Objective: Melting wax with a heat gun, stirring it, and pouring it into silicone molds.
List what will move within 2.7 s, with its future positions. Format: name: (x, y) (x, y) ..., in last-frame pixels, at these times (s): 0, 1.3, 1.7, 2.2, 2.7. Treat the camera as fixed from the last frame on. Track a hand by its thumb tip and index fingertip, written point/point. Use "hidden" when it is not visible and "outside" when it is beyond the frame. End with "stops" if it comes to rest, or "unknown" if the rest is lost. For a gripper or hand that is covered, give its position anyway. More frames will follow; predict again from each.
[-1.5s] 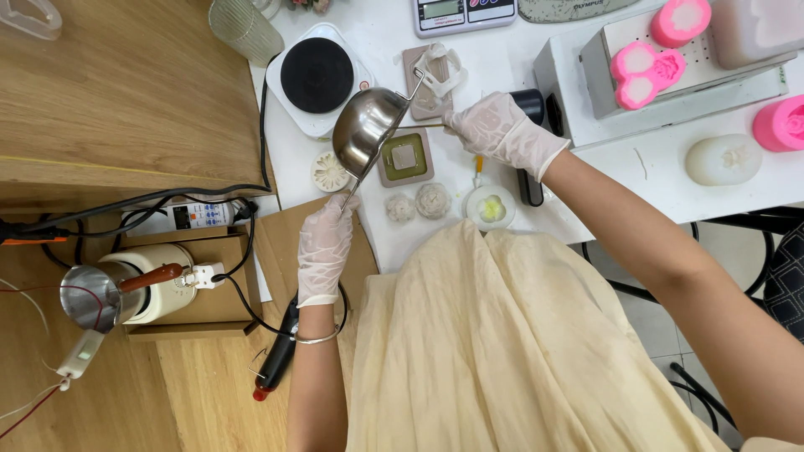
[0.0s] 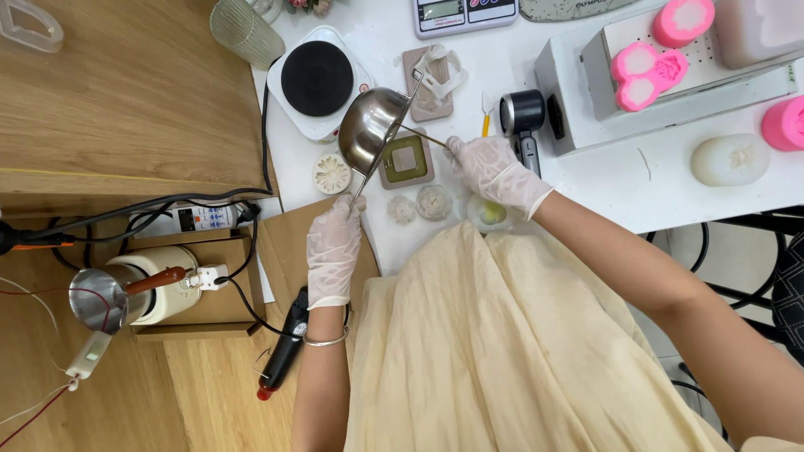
stainless steel melting pot: (372, 131) (359, 136) (360, 138) (341, 140) (312, 129)
long gold stirring spoon: (427, 137) (433, 163) (442, 176) (423, 156) (357, 159)
right hand: (453, 158)/(458, 150) (458, 177)/(467, 172) (466, 188)/(470, 184) (455, 174)/(454, 171) (388, 159)/(408, 170)

